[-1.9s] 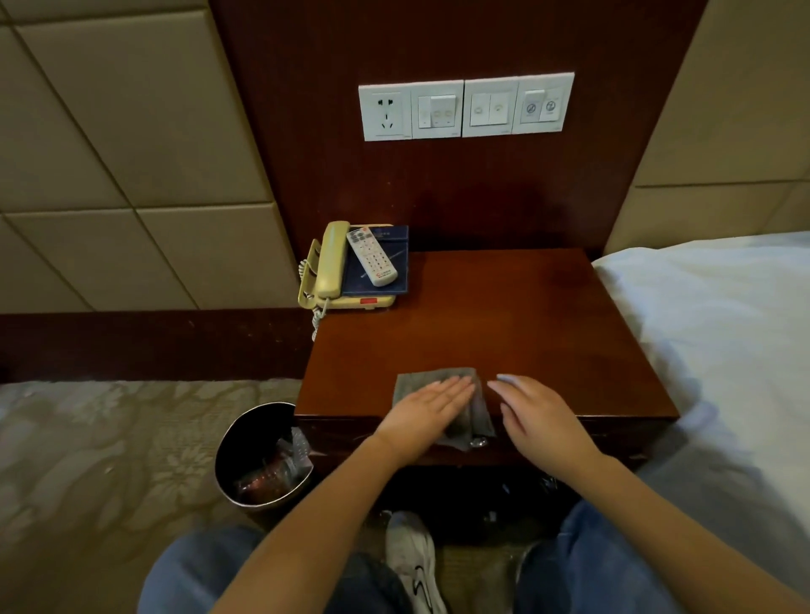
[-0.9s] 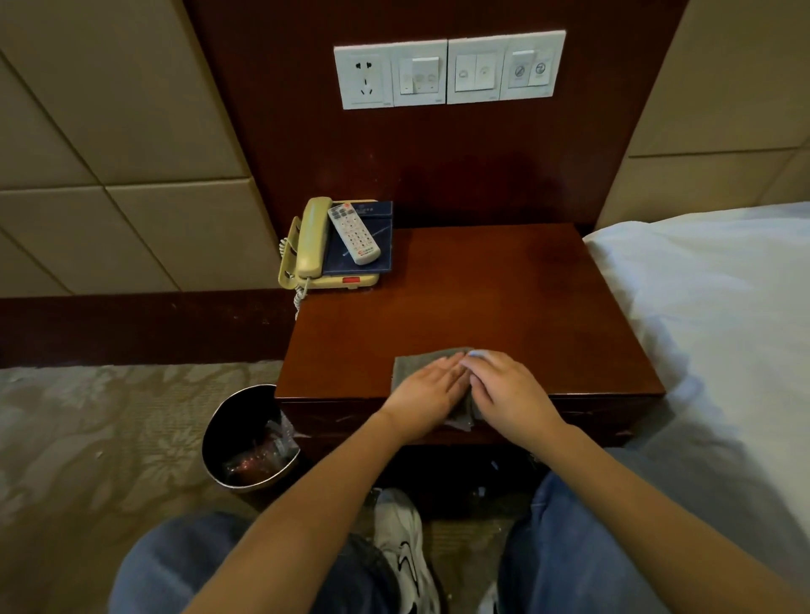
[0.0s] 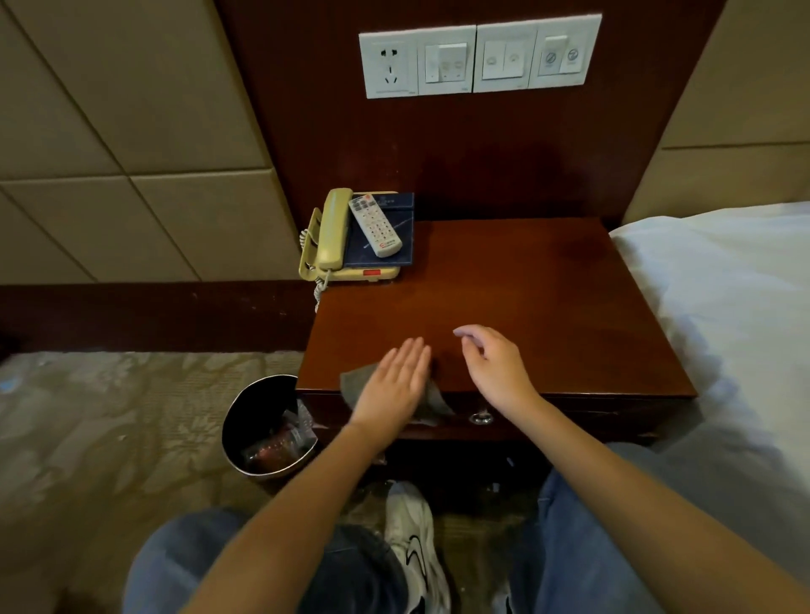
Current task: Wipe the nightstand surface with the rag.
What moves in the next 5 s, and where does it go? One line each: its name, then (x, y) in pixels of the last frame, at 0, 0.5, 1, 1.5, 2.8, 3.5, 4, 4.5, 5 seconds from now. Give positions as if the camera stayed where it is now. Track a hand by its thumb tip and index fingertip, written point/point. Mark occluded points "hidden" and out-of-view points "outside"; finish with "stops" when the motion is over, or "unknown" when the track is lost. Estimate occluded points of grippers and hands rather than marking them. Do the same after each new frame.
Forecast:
gray cloth rag: (395, 392) (377, 403) (375, 398) (355, 398) (317, 380) (375, 382) (389, 386) (379, 388) (333, 405)
left hand: (406, 392)/(426, 341) (377, 407)/(406, 356) (385, 406)/(406, 351) (352, 410)/(378, 351) (311, 344)/(328, 386) (368, 352)/(371, 398) (395, 354)/(416, 394) (364, 366)/(367, 399) (320, 386)/(342, 409)
right hand: (464, 334)/(451, 327) (477, 352)/(463, 344) (451, 343)/(439, 331) (459, 363)/(446, 349) (454, 367)/(438, 354) (498, 370)/(481, 358) (497, 366)/(480, 352) (495, 377)/(479, 363) (480, 390)/(465, 378)

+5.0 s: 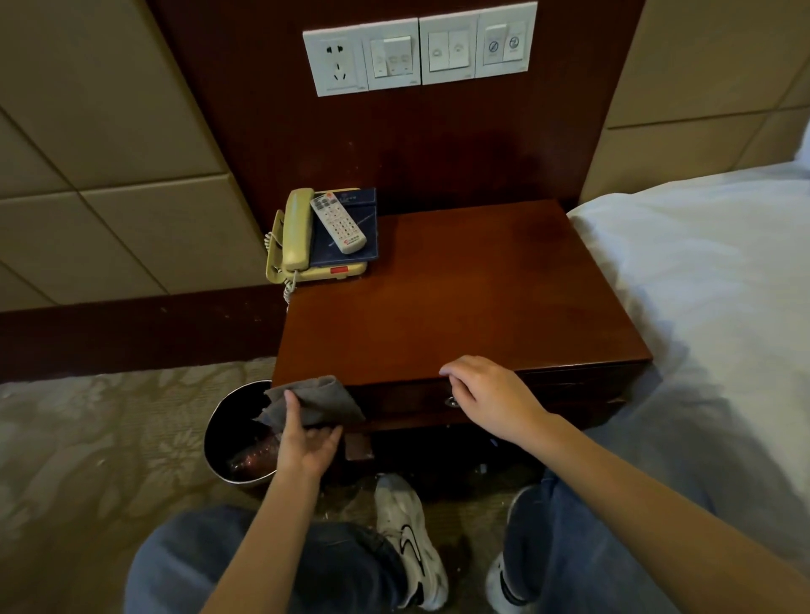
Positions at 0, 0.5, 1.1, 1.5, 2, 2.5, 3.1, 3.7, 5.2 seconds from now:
gray cloth rag: (311, 404) (423, 383) (431, 385) (455, 384) (361, 389) (480, 391) (528, 373) (552, 370) (478, 373)
left hand: (295, 386)/(321, 407) (404, 357)/(420, 379) (425, 361)/(433, 384) (446, 354)/(443, 378) (365, 357)/(356, 388) (477, 371)/(465, 390) (520, 359)/(512, 378) (448, 366)/(436, 343) (437, 352)/(428, 343)
right hand: (450, 373)/(436, 364) (482, 369)/(468, 356) (477, 417)/(465, 405) (541, 450)/(528, 431) (527, 450)/(512, 429) (532, 434)/(521, 415) (534, 377)/(520, 390) (555, 346)/(565, 373) (475, 350)/(480, 361)

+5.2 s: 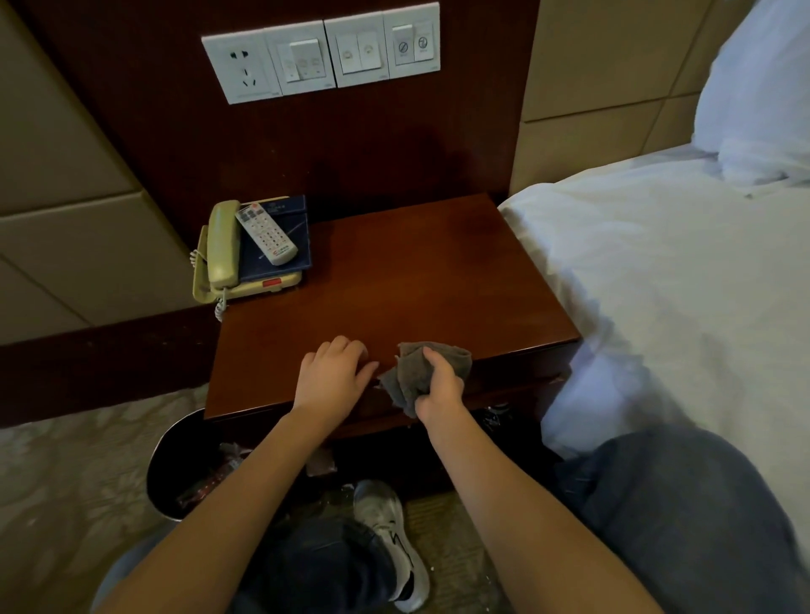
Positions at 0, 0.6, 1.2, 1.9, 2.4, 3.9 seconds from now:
gray cloth rag: (423, 372) (530, 349) (431, 376) (545, 349) (546, 336) (521, 298)
left hand: (376, 357)/(367, 348) (374, 346)/(369, 340) (323, 346)/(323, 341) (360, 332)/(368, 330) (386, 334)/(392, 334) (521, 277)/(519, 252)
right hand: (417, 349)/(425, 359) (521, 320)/(551, 357) (420, 347)/(449, 387) (545, 305)/(566, 354) (517, 315)/(583, 318) (495, 293)/(512, 259)

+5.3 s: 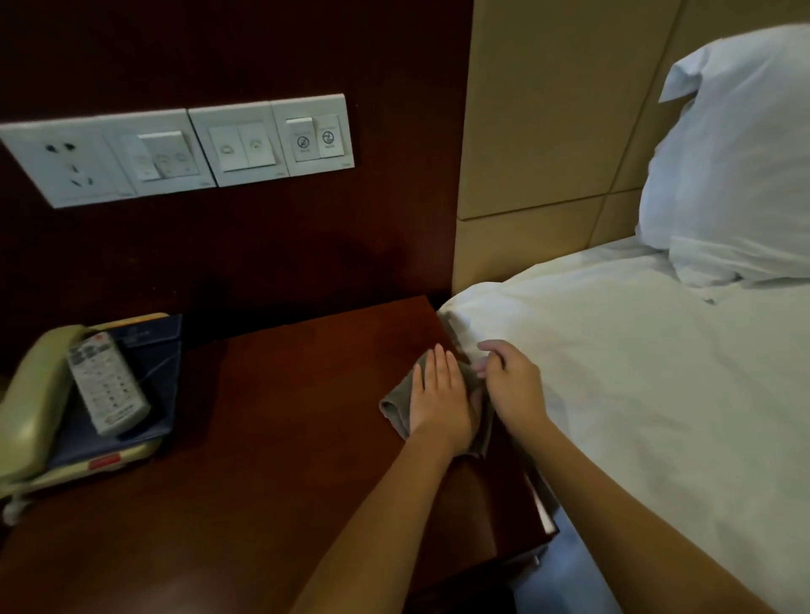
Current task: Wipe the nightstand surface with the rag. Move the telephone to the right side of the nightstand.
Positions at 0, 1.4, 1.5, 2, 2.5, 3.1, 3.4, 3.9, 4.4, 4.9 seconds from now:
gray cloth rag: (437, 408) (119, 537) (146, 526) stops
yellow telephone with blue folder and remote: (78, 399) (78, 399) (78, 399) (78, 399) (101, 398) (193, 371) (275, 353) (380, 333) (425, 327) (429, 329)
left hand: (475, 385)/(447, 347) (188, 524)/(143, 512) (209, 510)/(171, 491) outside (2, 444)/(34, 444) (98, 396)/(118, 407) (190, 375)/(204, 392) (302, 346)/(316, 364) (355, 345)/(351, 363) (359, 350)/(349, 365)
right hand: (492, 353)/(476, 345) (191, 475)/(188, 468) (201, 448)/(200, 438) (182, 352)/(187, 377) (159, 328)/(179, 356) (243, 320)/(255, 340) (315, 303)/(330, 325) (419, 293)/(415, 315) (455, 285)/(450, 309) (446, 282)/(446, 301)

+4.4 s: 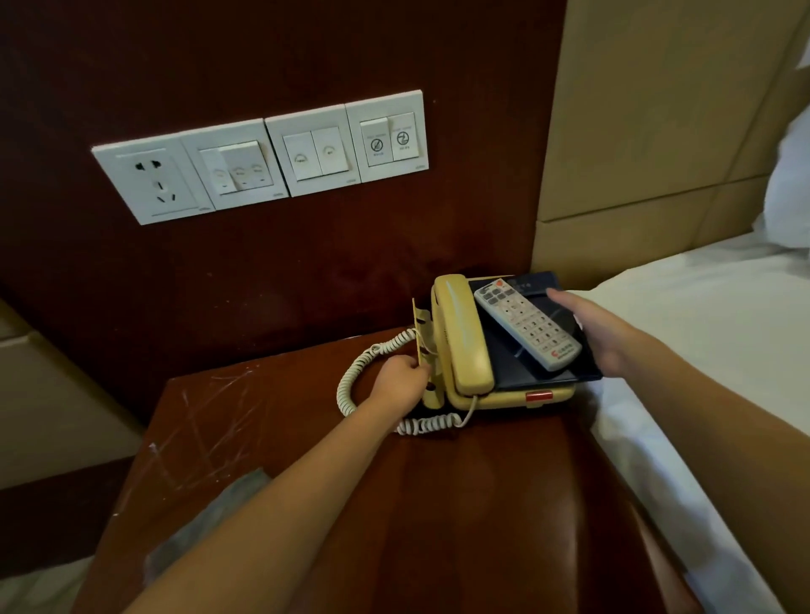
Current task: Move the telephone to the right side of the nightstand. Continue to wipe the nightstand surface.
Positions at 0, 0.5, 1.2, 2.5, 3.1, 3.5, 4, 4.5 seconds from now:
gray cloth rag: (213, 522) (213, 522) (213, 522) (244, 376) (214, 456) (144, 611) (156, 492) (188, 382)
left hand: (427, 361)/(424, 381) (432, 366)/(423, 383) (349, 373)/(342, 388) (256, 375)/(258, 346) (229, 456)/(234, 417) outside/(168, 549) (164, 498)/(166, 454) (191, 386)/(193, 362)
right hand: (540, 294)/(533, 322) (527, 291)/(525, 312) (494, 319)/(518, 312) (258, 371)/(269, 351) (230, 462)/(242, 424) outside/(180, 557) (164, 506)/(173, 456) (191, 389)/(199, 362)

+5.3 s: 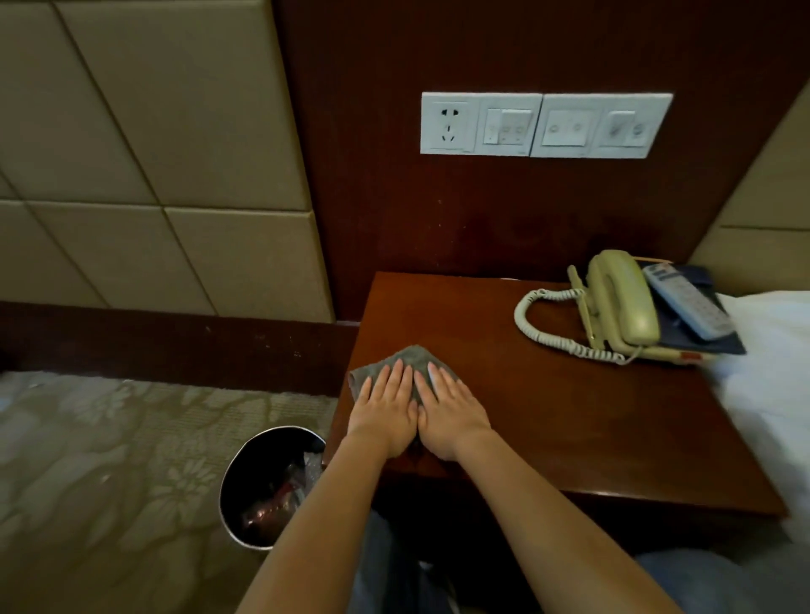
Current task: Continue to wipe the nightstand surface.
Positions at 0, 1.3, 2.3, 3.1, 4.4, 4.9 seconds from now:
gray cloth rag: (408, 382) (408, 411) (464, 284) (431, 378) (420, 284) (441, 309)
left hand: (415, 395)/(407, 363) (420, 420)/(412, 384) (469, 285)/(467, 269) (438, 390)/(432, 359) (424, 290)/(419, 273) (447, 317)/(439, 294)
right hand: (415, 400)/(417, 367) (419, 455)/(419, 390) (466, 293)/(476, 268) (433, 403)/(441, 362) (427, 295)/(430, 275) (449, 323)/(452, 297)

